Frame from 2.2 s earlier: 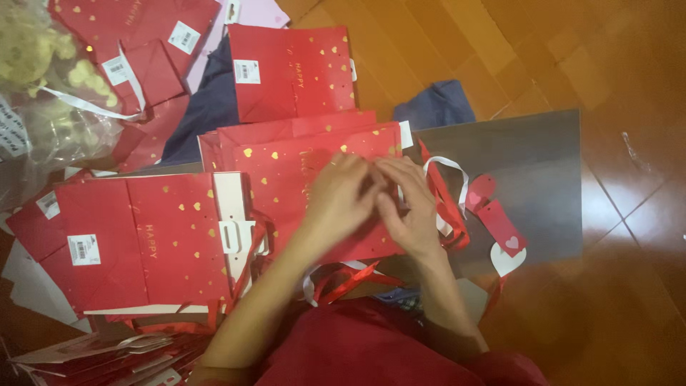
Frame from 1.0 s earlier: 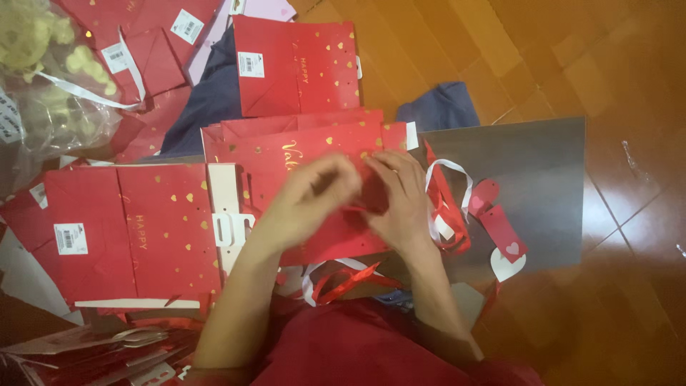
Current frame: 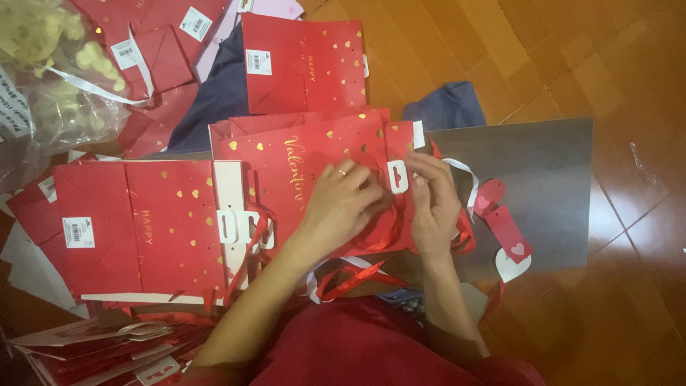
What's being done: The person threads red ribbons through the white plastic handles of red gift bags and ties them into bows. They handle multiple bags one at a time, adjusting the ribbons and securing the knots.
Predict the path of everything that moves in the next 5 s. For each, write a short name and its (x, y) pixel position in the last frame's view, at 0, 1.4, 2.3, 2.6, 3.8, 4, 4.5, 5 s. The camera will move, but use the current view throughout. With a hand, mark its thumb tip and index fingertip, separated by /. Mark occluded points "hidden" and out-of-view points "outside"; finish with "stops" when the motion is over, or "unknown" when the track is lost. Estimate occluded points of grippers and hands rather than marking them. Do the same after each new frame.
red Valentine gift bag: (315, 191) (310, 187) (310, 189) (309, 187) (321, 194) (303, 197) (286, 203) (286, 203)
red Valentine gift bag: (399, 140) (399, 140) (399, 140) (399, 140) (399, 140) (399, 140) (374, 147) (374, 168)
red satin ribbon: (377, 214) (347, 191) (325, 203) (324, 202) (360, 211) (377, 205) hidden hidden
red satin ribbon: hidden hidden hidden hidden hidden (403, 187) (397, 199) (392, 210)
left hand: (381, 206)/(379, 194) (358, 190)/(346, 188) (347, 159)/(349, 156) (353, 161)/(350, 152) (383, 155)/(391, 142) (403, 161)/(414, 146) (402, 191)/(413, 155) (400, 187)/(396, 167)
right hand: (417, 176)/(408, 163) (388, 201)/(383, 191) (372, 170)/(368, 144) (369, 166)/(371, 152) (368, 235)/(373, 232) (351, 244)/(354, 238) (437, 188)/(427, 187) (395, 207)/(401, 164)

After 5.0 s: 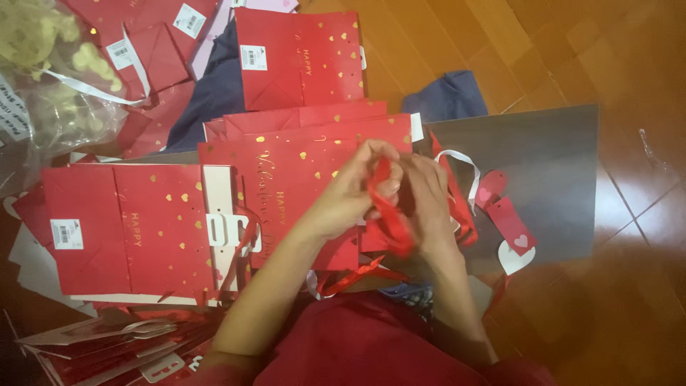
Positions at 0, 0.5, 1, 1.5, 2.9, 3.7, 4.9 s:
red Valentine gift bag: (370, 166) (377, 181) (379, 183) (372, 182) stops
red satin ribbon: (388, 209) (384, 172) (387, 172) (374, 179) (377, 168) (373, 186) (371, 187)
left hand: (397, 185)/(393, 164) (392, 177)/(384, 155) (390, 166)/(385, 163) (379, 176)/(373, 171) (379, 183)/(370, 178) (384, 213)/(372, 208) (384, 217)/(374, 209)
right hand: (394, 205)/(399, 161) (409, 202)/(429, 158) (433, 183)/(435, 161) (395, 179)/(394, 166) (404, 175)/(405, 155) (412, 221)/(408, 203) (403, 210)/(406, 203)

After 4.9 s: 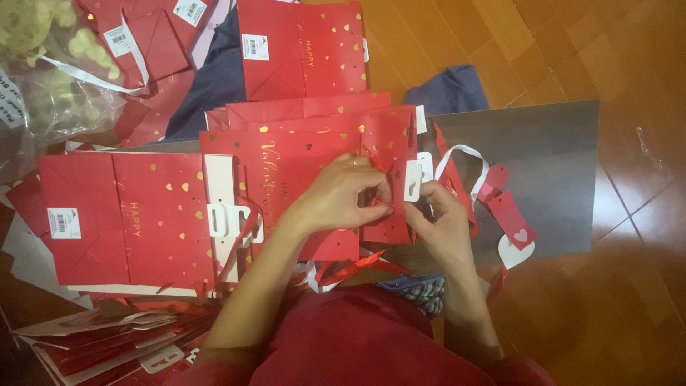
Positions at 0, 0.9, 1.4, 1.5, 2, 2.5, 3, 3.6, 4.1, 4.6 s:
red Valentine gift bag: (375, 175) (376, 175) (379, 179) (378, 180) (313, 201) (326, 191) stops
red gift bag with barcode: (126, 220) (126, 220) (126, 220) (126, 220) (107, 235) (110, 228) stops
red satin ribbon: (374, 182) (368, 193) (350, 188) (345, 174) (373, 170) hidden hidden hidden hidden hidden
red satin ribbon: hidden hidden hidden hidden (406, 176) (405, 167) (381, 161) (368, 143) (369, 174) (375, 176)
left hand: (387, 213)/(376, 205) (374, 210)/(366, 201) (372, 190)/(354, 195) (366, 175)/(354, 179) (392, 167)/(390, 160) (401, 167)/(402, 158) (368, 166)/(368, 167) (371, 150)/(364, 144) (379, 203)/(367, 189) (386, 196)/(377, 192)
right hand: (405, 206)/(407, 199) (400, 210)/(399, 201) (398, 208)/(403, 192) (394, 210)/(399, 204) (333, 253)/(331, 222) (411, 188)/(420, 157) (395, 197)/(407, 155) (393, 182)/(403, 158) (404, 179)/(407, 168) (419, 174)/(415, 170)

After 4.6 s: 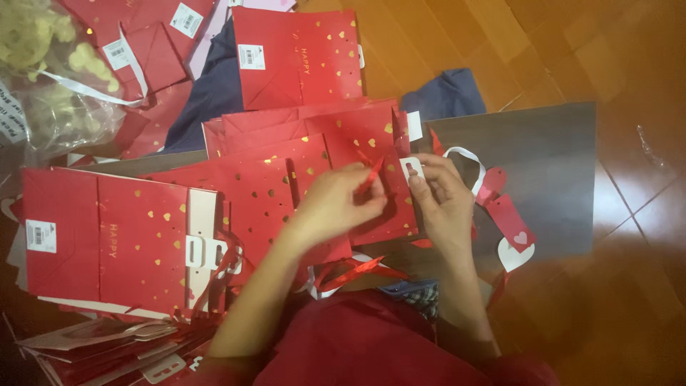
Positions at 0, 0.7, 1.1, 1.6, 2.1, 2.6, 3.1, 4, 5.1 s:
red satin ribbon: (371, 180) (363, 181) (368, 186) (368, 184) (368, 182) (362, 174) (356, 178) (354, 181) (357, 188)
left hand: (381, 200)/(373, 196) (360, 193)/(370, 182) (380, 222)/(376, 196) (381, 210)/(370, 198) (380, 203)/(365, 192) (372, 189)/(364, 188) (362, 159)/(360, 159) (361, 165)/(358, 163) (351, 170)/(349, 177)
right hand: (415, 178)/(411, 173) (396, 211)/(395, 200) (398, 209)/(397, 199) (403, 204)/(399, 199) (406, 201)/(400, 195) (405, 194)/(405, 180) (390, 177)/(385, 150) (379, 161)/(382, 153) (413, 158)/(398, 148)

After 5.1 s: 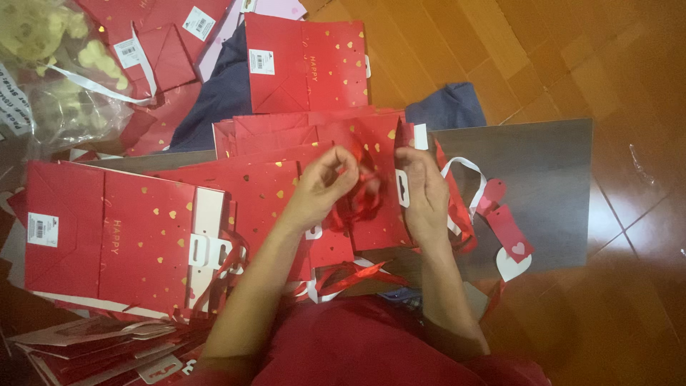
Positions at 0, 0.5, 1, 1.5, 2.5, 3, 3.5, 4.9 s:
red Valentine gift bag: (370, 182) (364, 180) (309, 201) (314, 210) stops
red Valentine gift bag: hidden hidden (374, 179) (373, 184) (372, 177) (362, 171) (356, 171) (347, 169)
red gift bag with barcode: (109, 235) (109, 235) (94, 237) stops
red satin ribbon: (360, 191) (379, 260) (384, 259) hidden hidden hidden hidden hidden
red satin ribbon: hidden hidden (401, 184) (402, 182) (372, 212) (341, 209) (371, 182) (349, 198)
left hand: (355, 173)/(352, 180) (386, 296)/(393, 290) (391, 301)/(396, 297) (399, 183)/(391, 187) (368, 223)/(369, 230) (332, 187)/(363, 195) (399, 216)/(384, 186) (373, 207)/(363, 203)
right hand: (415, 162)/(400, 152) (403, 187)/(405, 171) (335, 218)/(331, 203) (412, 186)/(416, 171) (400, 214)/(395, 167) (395, 204)/(406, 154) (414, 197)/(406, 178) (389, 210)/(389, 198)

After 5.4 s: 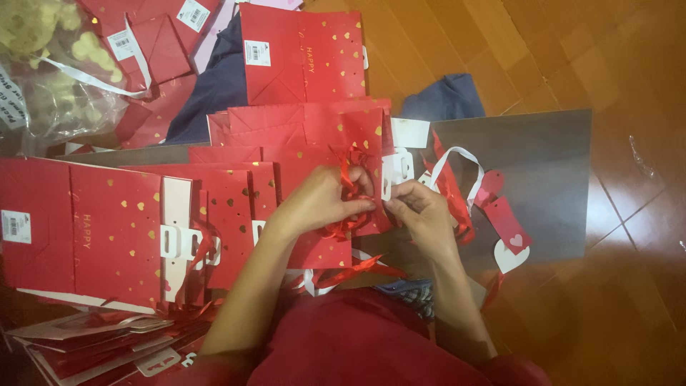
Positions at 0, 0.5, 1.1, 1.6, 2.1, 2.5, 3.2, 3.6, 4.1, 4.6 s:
red Valentine gift bag: (345, 166) (345, 166) (344, 168) (345, 168) (344, 169) (348, 172) (362, 171) (339, 202) (332, 209) (332, 209)
red Valentine gift bag: hidden hidden hidden hidden hidden hidden hidden (343, 128) (343, 128) (343, 155)
red satin ribbon: (348, 193) (350, 193) (337, 176) (340, 176) (343, 182) (345, 185) (357, 236) (367, 277) stops
left hand: (371, 206)/(361, 199) (367, 204)/(359, 203) (361, 160)/(356, 158) (360, 163)/(352, 164) (358, 160)/(350, 160) (357, 160)/(350, 160) (393, 303)/(410, 273) (346, 187)/(349, 168) (370, 163)/(368, 153) (380, 179)/(370, 175)
right hand: (390, 201)/(390, 198) (386, 199)/(386, 197) (376, 208)/(379, 185) (377, 169)/(378, 151) (380, 161)/(378, 155) (385, 161)/(383, 154) (393, 167)/(392, 145) (356, 198)/(360, 171) (387, 182)/(385, 166) (390, 163)/(398, 135)

